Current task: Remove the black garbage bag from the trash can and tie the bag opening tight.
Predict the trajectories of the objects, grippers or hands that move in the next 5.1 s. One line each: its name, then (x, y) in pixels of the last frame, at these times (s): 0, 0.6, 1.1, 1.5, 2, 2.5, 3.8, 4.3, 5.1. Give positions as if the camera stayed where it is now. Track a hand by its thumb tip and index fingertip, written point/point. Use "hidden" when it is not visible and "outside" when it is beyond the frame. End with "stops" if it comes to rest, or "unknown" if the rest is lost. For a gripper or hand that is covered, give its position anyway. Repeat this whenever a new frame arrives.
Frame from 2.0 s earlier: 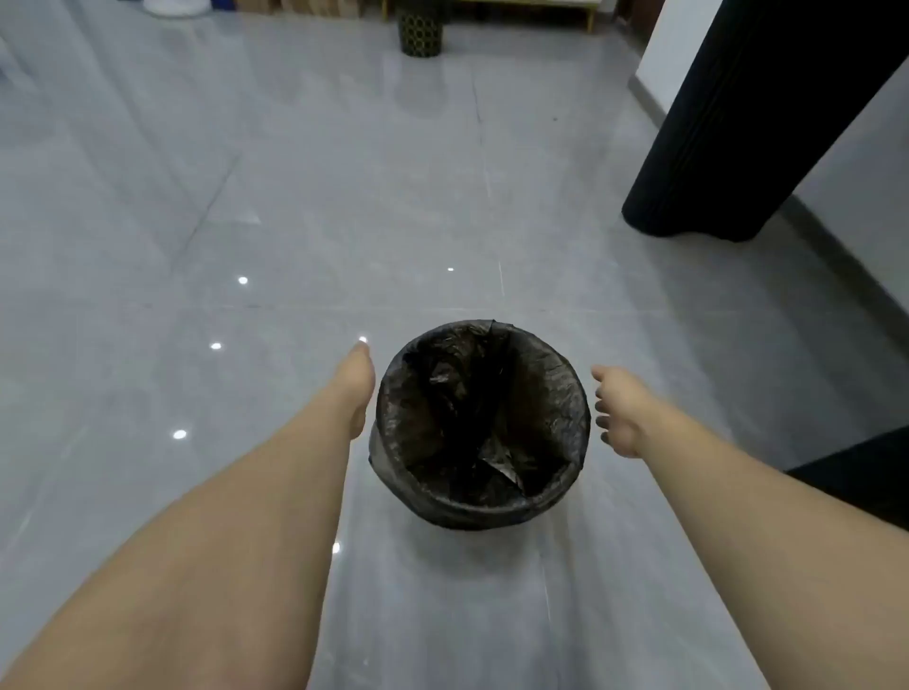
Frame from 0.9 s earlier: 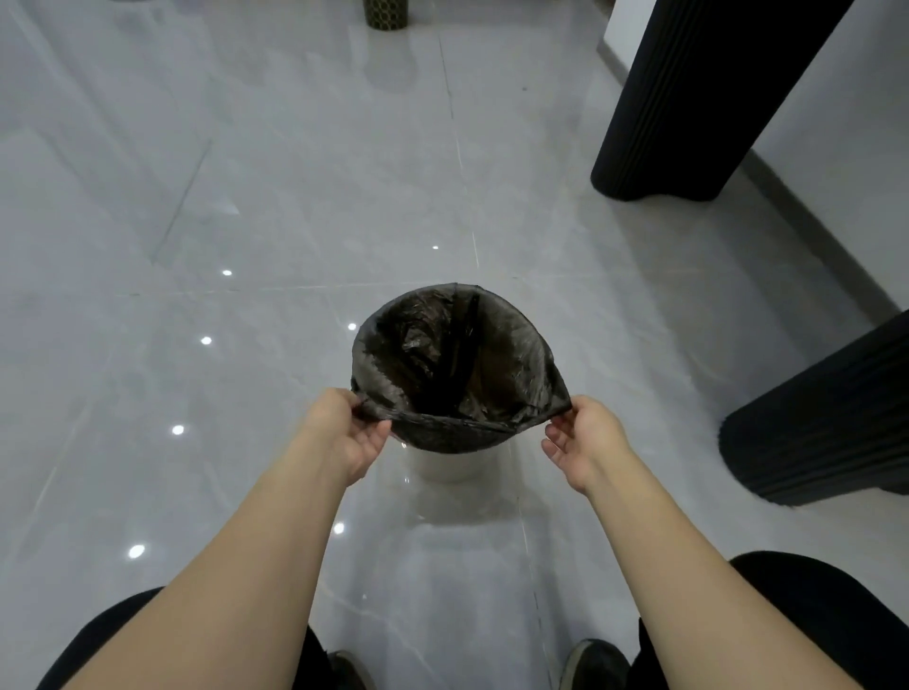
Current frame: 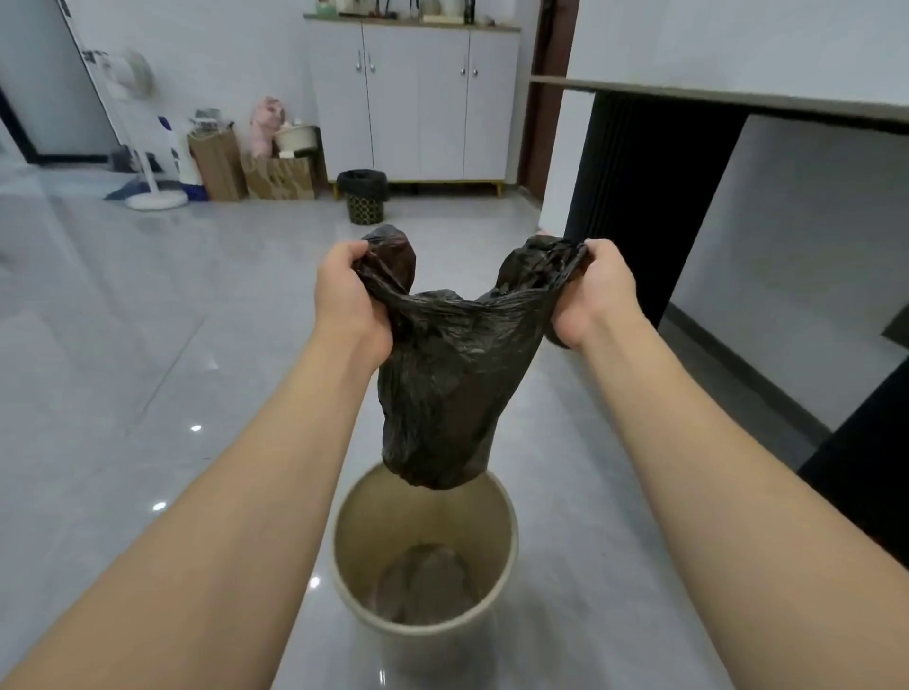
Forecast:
black garbage bag: (454, 363) (571, 362) (620, 534) (631, 538) (641, 564) (658, 578) (653, 550) (654, 483) (625, 648)
left hand: (374, 248)/(392, 252) (507, 251)/(522, 256) (579, 538)/(582, 553) (618, 485)/(593, 464) (607, 485)/(612, 476) (610, 516)/(604, 505) (617, 556)/(591, 499) (674, 463)/(615, 395) (585, 683)/(564, 683)
right hand: (575, 249)/(540, 239) (686, 235)/(641, 239) (704, 489)/(710, 498) (724, 452)/(727, 461) (762, 469)/(753, 450) (783, 470)/(781, 453) (692, 553)/(656, 447) (716, 425)/(708, 430) (689, 630)/(702, 653)

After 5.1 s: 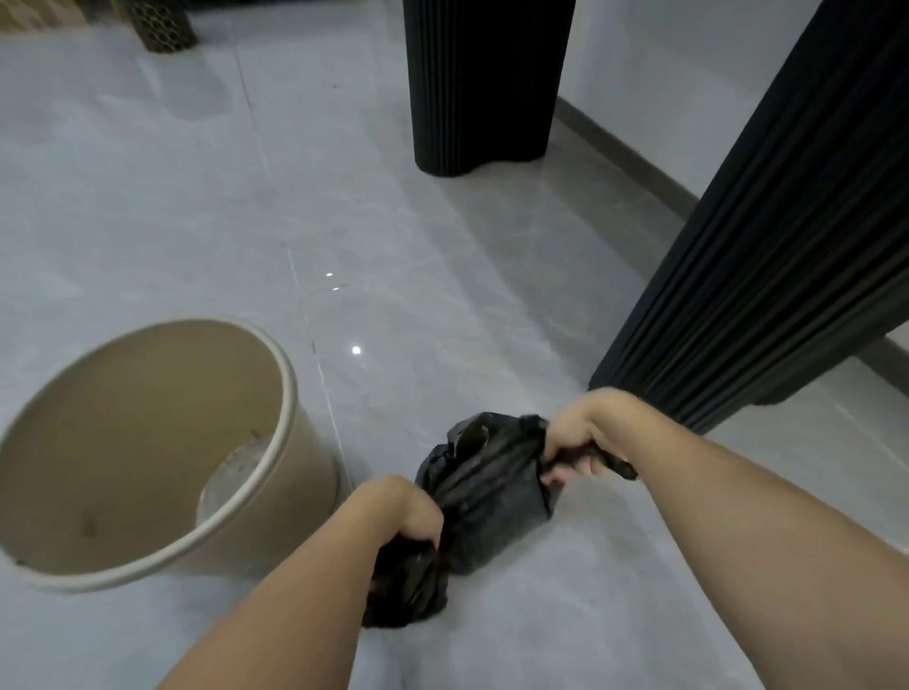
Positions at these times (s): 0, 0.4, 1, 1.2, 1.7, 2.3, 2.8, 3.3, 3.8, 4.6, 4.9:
black garbage bag: (476, 498) (460, 286) (442, 458) (453, 410) (459, 405) (523, 393) (493, 424) (491, 470) (495, 465) (477, 458) (480, 484)
left hand: (429, 546)/(414, 548) (413, 311)/(388, 293) (404, 497)/(411, 517) (401, 482)/(401, 472) (405, 480)/(410, 484) (436, 465)/(427, 467) (363, 461)/(375, 452) (424, 396)/(440, 396) (461, 392)/(458, 387) (434, 424)/(448, 419) (428, 429)/(437, 398)
right hand: (544, 462)/(553, 484) (539, 260)/(526, 261) (517, 499)/(532, 496) (515, 417)/(528, 428) (531, 365)/(516, 375) (550, 299)/(529, 305) (431, 434)/(405, 446) (482, 486)/(497, 488) (515, 396)/(493, 379) (493, 418)/(497, 430) (487, 437)/(471, 449)

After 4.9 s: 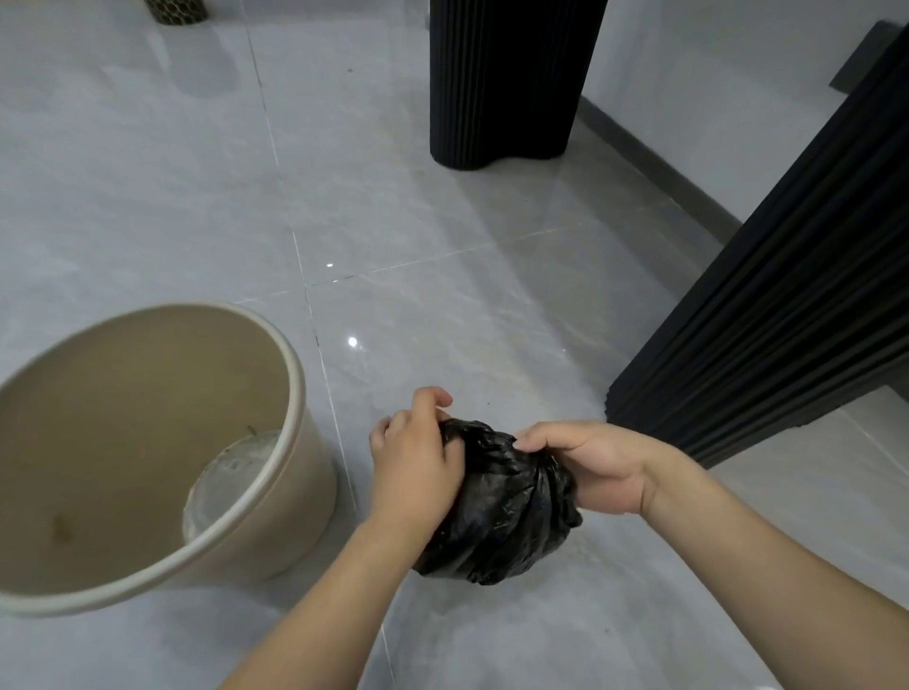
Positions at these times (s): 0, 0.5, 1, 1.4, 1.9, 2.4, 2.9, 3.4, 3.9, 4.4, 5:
black garbage bag: (500, 505) (528, 482) (541, 480) (507, 484) (502, 475) (483, 483) (502, 448) (479, 478) (473, 471) (492, 470) (495, 487)
left hand: (444, 440)/(454, 406) (500, 463)/(505, 418) (511, 459)/(513, 458) (453, 417)/(469, 423) (406, 416)/(411, 439) (381, 388)/(398, 411) (485, 524)/(466, 529) (413, 436)/(414, 446) (414, 435)/(429, 429) (427, 419)/(444, 429) (453, 454)/(431, 422)
right hand: (511, 453)/(492, 466) (519, 411)/(512, 436) (535, 406)/(536, 439) (535, 376)/(540, 414) (516, 399)/(577, 439) (534, 431)/(576, 454) (526, 381)/(535, 412) (462, 499)/(491, 515) (501, 485)/(504, 478) (531, 452)/(521, 451) (512, 445)/(512, 446)

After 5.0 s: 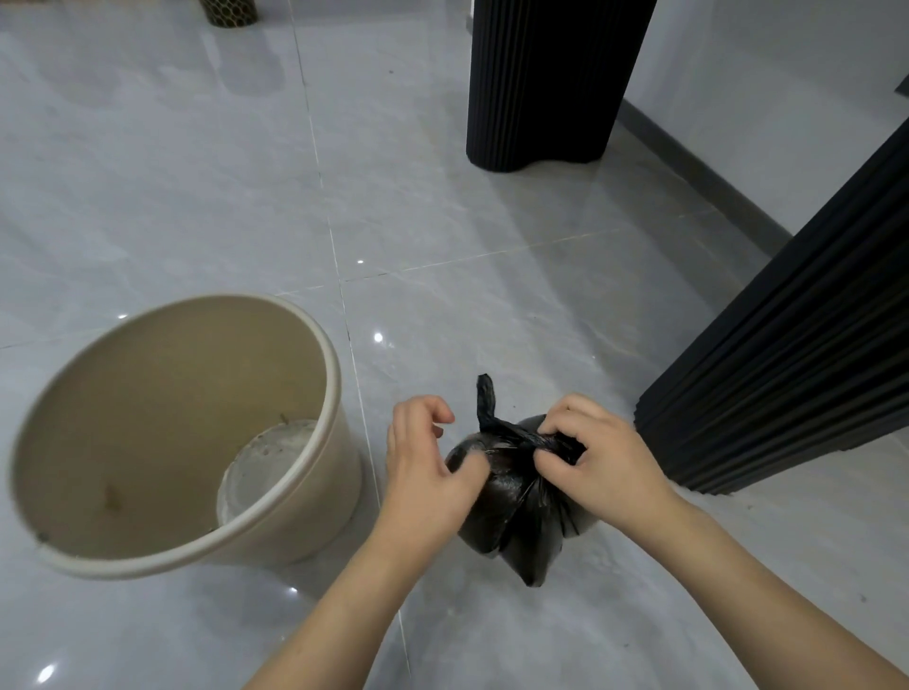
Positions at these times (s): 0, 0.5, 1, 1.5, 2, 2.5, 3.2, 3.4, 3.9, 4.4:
black garbage bag: (521, 491) (530, 505) (529, 491) (527, 487) (526, 465) (525, 488) (520, 496) (510, 473) (497, 487) (484, 470)
left hand: (480, 455)/(460, 422) (474, 473)/(478, 442) (503, 450)/(504, 458) (486, 445)/(498, 442) (505, 480)/(500, 452) (512, 461)/(504, 472) (494, 440)/(491, 456) (470, 414)/(478, 425) (498, 465)/(497, 480) (436, 472)/(435, 488)
right hand: (540, 450)/(539, 451) (533, 447)/(553, 454) (527, 447)/(519, 431) (530, 467)/(534, 475) (539, 446)/(547, 456) (536, 450)/(525, 461) (523, 437)/(522, 449) (527, 433)/(518, 429) (537, 433)/(525, 429) (543, 441)/(535, 440)

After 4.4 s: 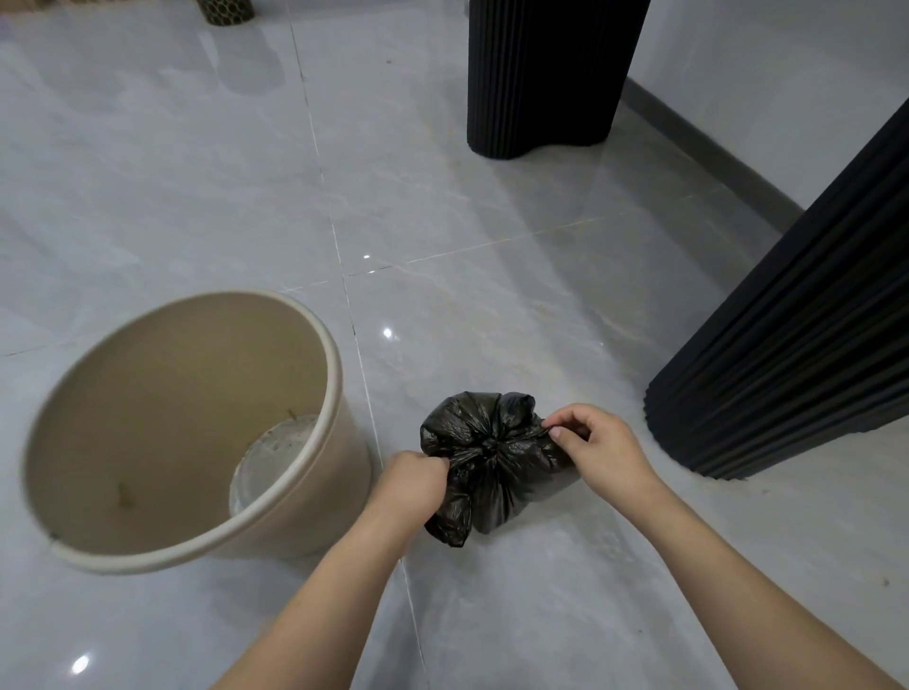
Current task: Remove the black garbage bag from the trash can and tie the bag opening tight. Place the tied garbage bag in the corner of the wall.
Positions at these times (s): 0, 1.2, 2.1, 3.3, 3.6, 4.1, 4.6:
black garbage bag: (491, 460) (505, 403) hidden hidden hidden hidden outside
left hand: (443, 463)/(442, 479) (454, 378)/(468, 372) unknown
right hand: (551, 430)/(542, 429) (550, 380)/(529, 381) unknown

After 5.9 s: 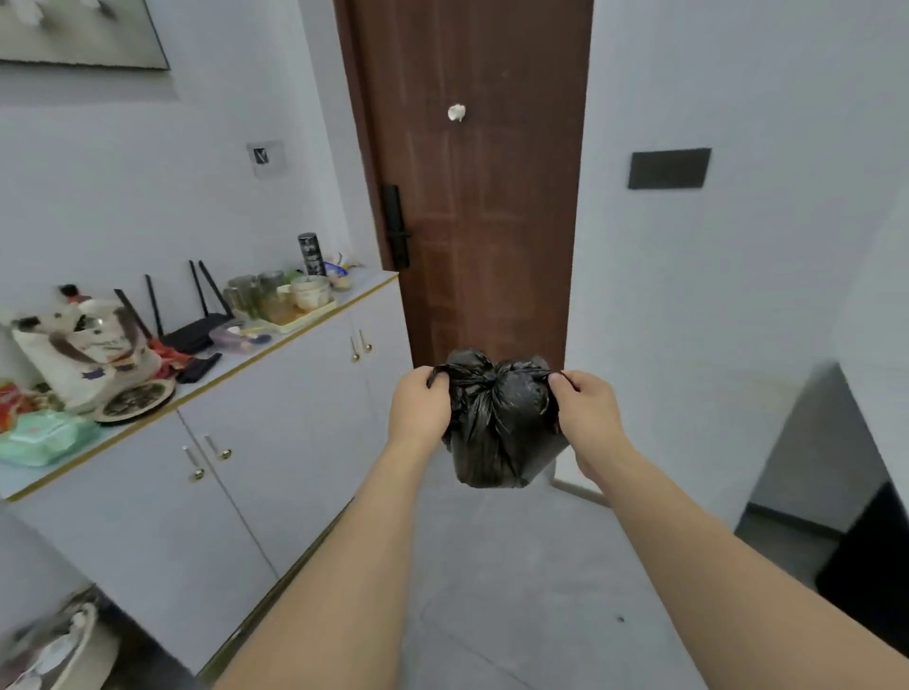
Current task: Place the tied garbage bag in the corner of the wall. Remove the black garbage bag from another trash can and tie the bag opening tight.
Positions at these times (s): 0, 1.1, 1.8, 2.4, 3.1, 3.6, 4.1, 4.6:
black garbage bag: (500, 420) (716, 323) (680, 517) (684, 529) (683, 502) (683, 502) (683, 502) hidden
left hand: (440, 373)/(444, 398) (680, 311)/(677, 320) (663, 497)/(666, 504) (679, 512)/(669, 513) (715, 298)/(700, 291) (705, 231)/(692, 217) (563, 269)/(545, 258) (345, 355)/(320, 348)
right hand: (555, 378)/(543, 398) (759, 324)/(743, 327) (708, 517)/(700, 515) (716, 524)/(712, 528) (758, 323)/(766, 315) (752, 254)/(760, 240) (618, 273)/(614, 260) (410, 338)/(398, 322)

